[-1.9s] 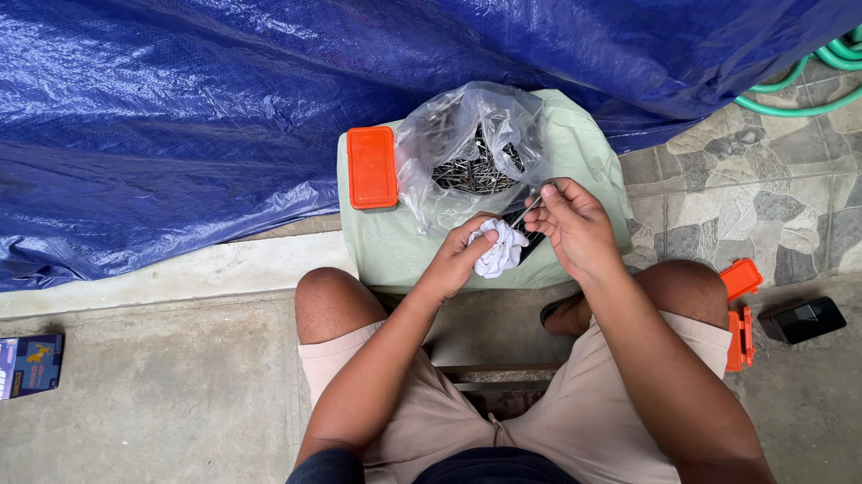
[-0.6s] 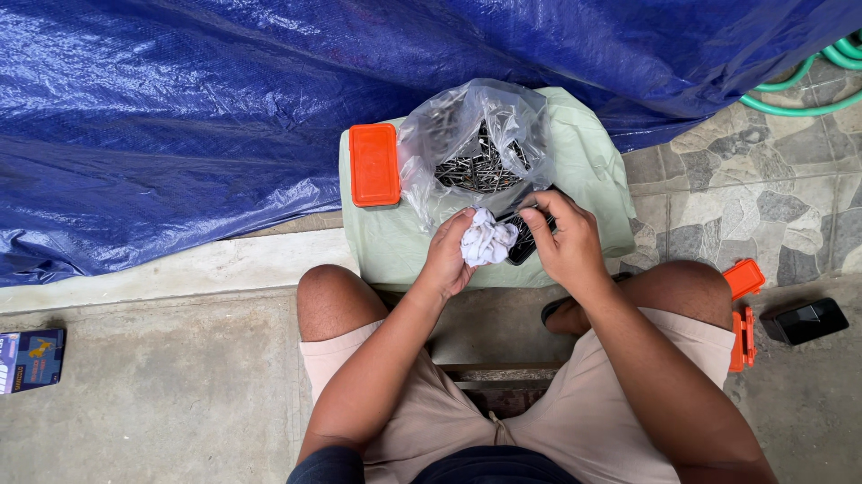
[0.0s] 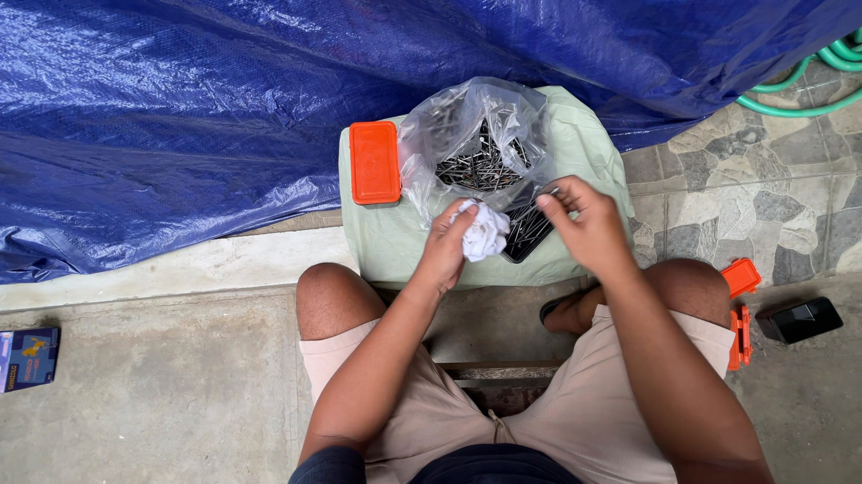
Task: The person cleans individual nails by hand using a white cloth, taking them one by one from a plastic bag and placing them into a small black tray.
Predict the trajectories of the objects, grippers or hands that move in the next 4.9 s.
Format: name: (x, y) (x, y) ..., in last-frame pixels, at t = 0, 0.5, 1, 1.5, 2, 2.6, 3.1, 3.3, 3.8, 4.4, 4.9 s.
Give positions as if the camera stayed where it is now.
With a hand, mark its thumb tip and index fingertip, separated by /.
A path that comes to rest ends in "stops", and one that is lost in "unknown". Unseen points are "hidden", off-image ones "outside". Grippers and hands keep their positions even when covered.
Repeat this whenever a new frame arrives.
white cloth: (485, 231) (456, 222) (451, 216) (468, 226) (476, 221) (489, 233) (485, 237) (484, 235) (479, 226) (453, 212) (493, 239)
metal nail: hidden hidden hidden hidden (503, 177) (492, 207) (488, 213) (484, 211) (480, 211) (491, 221) (493, 211)
left hand: (478, 209)/(485, 207) (447, 196)/(456, 195) (440, 194)/(447, 194) (469, 205)/(472, 202) (472, 202)/(477, 197) (503, 224)/(500, 212) (501, 225)/(497, 220) (499, 221)/(496, 218) (492, 213)/(488, 206) (452, 190)/(453, 189) (507, 233)/(505, 225)
right hand: (543, 198)/(542, 194) (569, 196)/(575, 188) (525, 215)/(520, 207) (504, 174)/(499, 167) (521, 187)/(523, 176) (505, 232)/(506, 222) (499, 240)/(502, 231) (505, 234)/(517, 215) (504, 231)/(519, 213) (515, 240)/(526, 216) (509, 246)/(517, 213)

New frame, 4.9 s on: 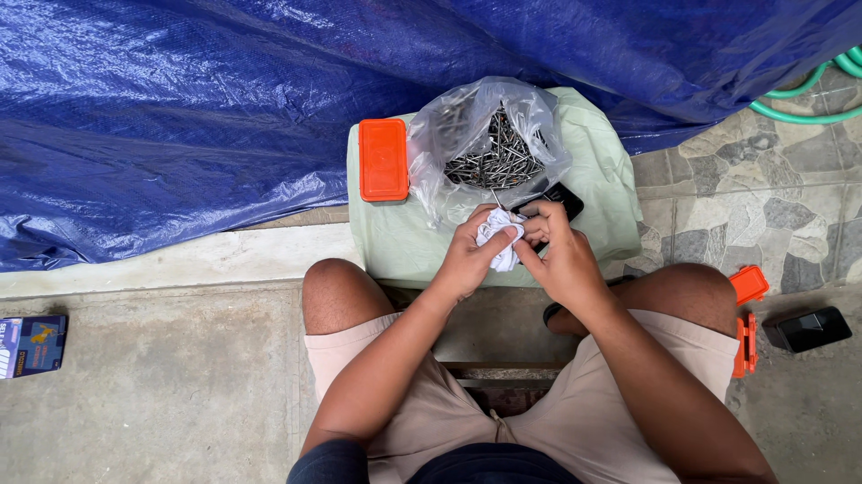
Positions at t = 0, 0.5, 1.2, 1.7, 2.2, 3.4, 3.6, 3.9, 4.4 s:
white cloth: (501, 238) (515, 256) (507, 245) (513, 255) (497, 234) (489, 229) (498, 236) (506, 241) (498, 231)
metal nail: (502, 210) (525, 224) (539, 228) (529, 231) (520, 229) (509, 236) (512, 234) (521, 238) (520, 232)
left hand: (515, 233)/(514, 225) (532, 250)/(532, 248) (500, 216)/(504, 225) (515, 221)/(512, 237) (481, 208)/(488, 225) (494, 215)/(499, 215) (504, 224)/(510, 219) (513, 232)/(511, 223) (501, 218)/(503, 213)
right hand: (517, 246)/(526, 213) (529, 224)/(523, 216) (563, 203)/(554, 206) (540, 219)/(533, 219) (544, 226)/(538, 223) (515, 239)/(516, 242) (522, 237)/(518, 241) (529, 238)/(528, 243) (531, 241)/(531, 244)

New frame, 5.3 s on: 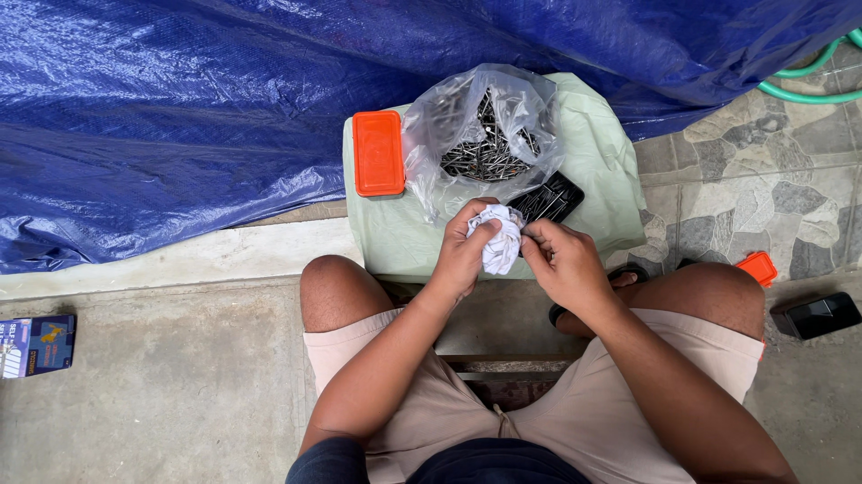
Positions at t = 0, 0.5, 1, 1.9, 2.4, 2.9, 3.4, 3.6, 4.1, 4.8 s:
white cloth: (498, 238) (495, 233) (501, 238) (507, 275) (475, 236) (474, 230) (487, 242) (486, 240) (475, 214) (488, 213)
metal nail: (521, 234) (519, 233) (524, 235) (567, 195) (563, 196) hidden hidden hidden hidden hidden
metal nail: hidden hidden hidden hidden hidden hidden hidden hidden (489, 153) (509, 213)
left hand: (500, 222)/(501, 217) (497, 214)/(498, 211) (510, 220)/(508, 216) (519, 274)/(520, 262) (481, 220)/(481, 216) (479, 216)/(480, 211) (492, 226)/(492, 220) (491, 223)/(490, 218) (468, 195)/(480, 188) (495, 204)/(494, 194)
right hand: (526, 237)/(522, 241) (525, 237)/(530, 241) (528, 240)/(530, 238) (589, 163)/(586, 164) (575, 189)/(580, 188) (538, 197)/(534, 187) (491, 148)/(491, 133) (496, 140)/(499, 130) (514, 166)/(506, 137) (522, 224)/(522, 221)

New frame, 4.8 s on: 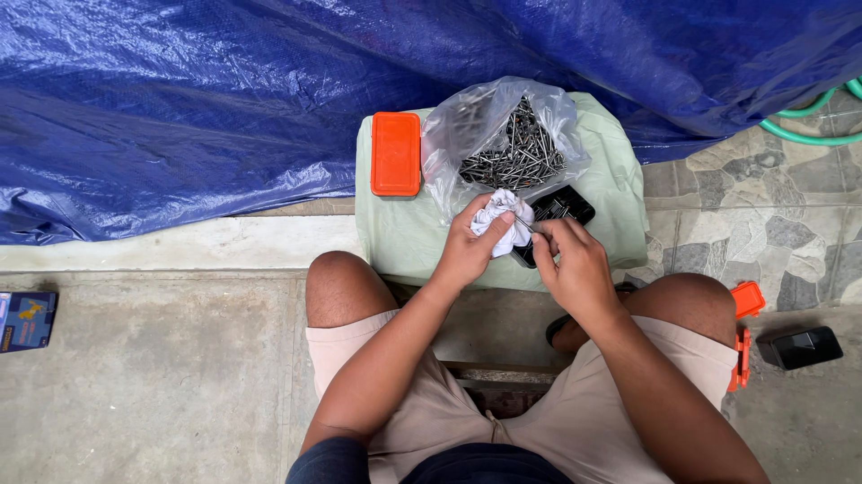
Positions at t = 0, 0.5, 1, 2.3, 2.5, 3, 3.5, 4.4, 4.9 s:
white cloth: (504, 222) (505, 226) (501, 226) (525, 258) (523, 264) (519, 254) (524, 259) (519, 259) (490, 229)
metal nail: (525, 223) (523, 234) (519, 233) (543, 240) (594, 209) (538, 247) (545, 250) (535, 239) (613, 176)
left hand: (512, 213)/(511, 204) (511, 209)/(496, 184) (500, 210)/(502, 201) (539, 262)/(536, 257) (533, 259)/(535, 255) (515, 231)/(524, 230) (534, 261)/(537, 245) (538, 267)/(532, 226) (504, 232)/(497, 212)
right hand: (538, 235)/(537, 232) (527, 243)/(531, 241) (529, 240)/(530, 239) (544, 225)/(542, 228) (620, 188)/(613, 196) (539, 256)/(537, 250) (551, 248)/(547, 247) (539, 245)/(533, 239) (641, 185)/(642, 185)

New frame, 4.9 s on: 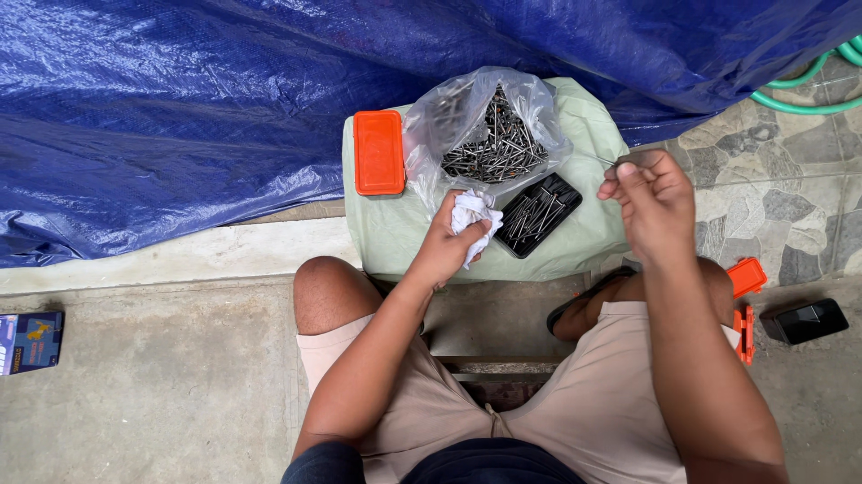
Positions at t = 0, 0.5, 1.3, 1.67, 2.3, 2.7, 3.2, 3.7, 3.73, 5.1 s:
white cloth: (475, 221) (497, 234) (454, 201) (444, 202) (420, 196) (410, 192) (451, 201) (503, 230) (504, 230) (512, 253)
metal nail: (595, 159) (491, 204) (506, 211) (556, 203) hidden hidden hidden hidden hidden hidden
metal nail: hidden hidden hidden hidden hidden hidden (500, 187) (504, 213) (503, 211) (520, 227)
left hand: (490, 223)/(481, 203) (498, 234)/(499, 205) (451, 180)/(450, 168) (441, 192)/(437, 177) (416, 186)/(414, 170) (405, 182)/(403, 166) (468, 193)/(463, 174) (512, 226)/(515, 211) (511, 224)/(514, 211) (526, 243)/(524, 240)
right hand: (624, 166)/(625, 165) (509, 229)/(508, 226) (533, 226)/(519, 213) (578, 191)/(570, 188) (533, 198)/(527, 191) (463, 172)/(469, 164) (514, 189)/(510, 190) (523, 231)/(526, 234) (522, 232)/(525, 235) (520, 221)/(520, 218)

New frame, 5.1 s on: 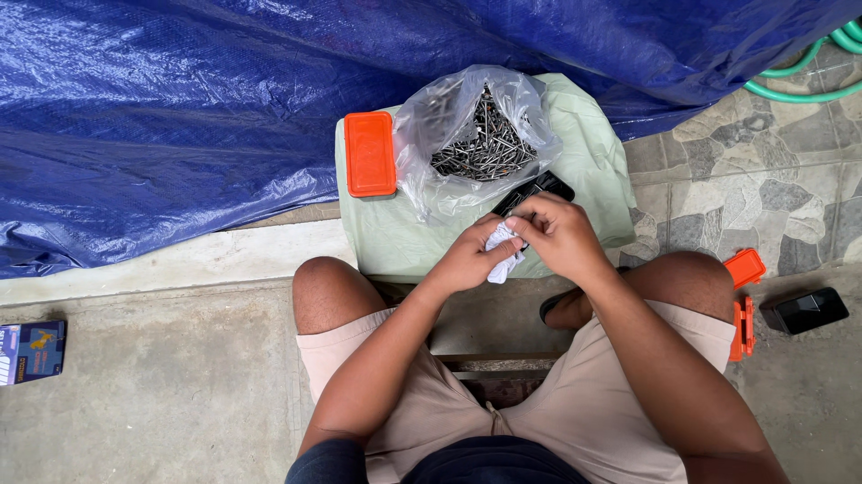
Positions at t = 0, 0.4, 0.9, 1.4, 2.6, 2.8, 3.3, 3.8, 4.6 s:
white cloth: (505, 251) (496, 243) (492, 234) (497, 240) (486, 229) (471, 217) (441, 206) (389, 188) (428, 193)
metal nail: (512, 226) (531, 205) (509, 217) (503, 224) (511, 226) (518, 214) (554, 187) hidden hidden
left hand: (519, 241)/(517, 238) (491, 234)/(502, 219) (493, 228)/(501, 212) (499, 236)/(507, 216) (485, 222)/(495, 207) (470, 211)/(479, 192) (440, 201)/(449, 183) (379, 190)/(381, 171) (431, 191)/(429, 165)
right hand: (512, 219)/(511, 216) (549, 195)/(551, 189) (530, 213)/(542, 225) (521, 225)/(525, 222) (527, 223)/(533, 234) (540, 208)/(538, 214) (560, 197)/(557, 184) (474, 172)/(477, 168) (505, 184)/(508, 181)

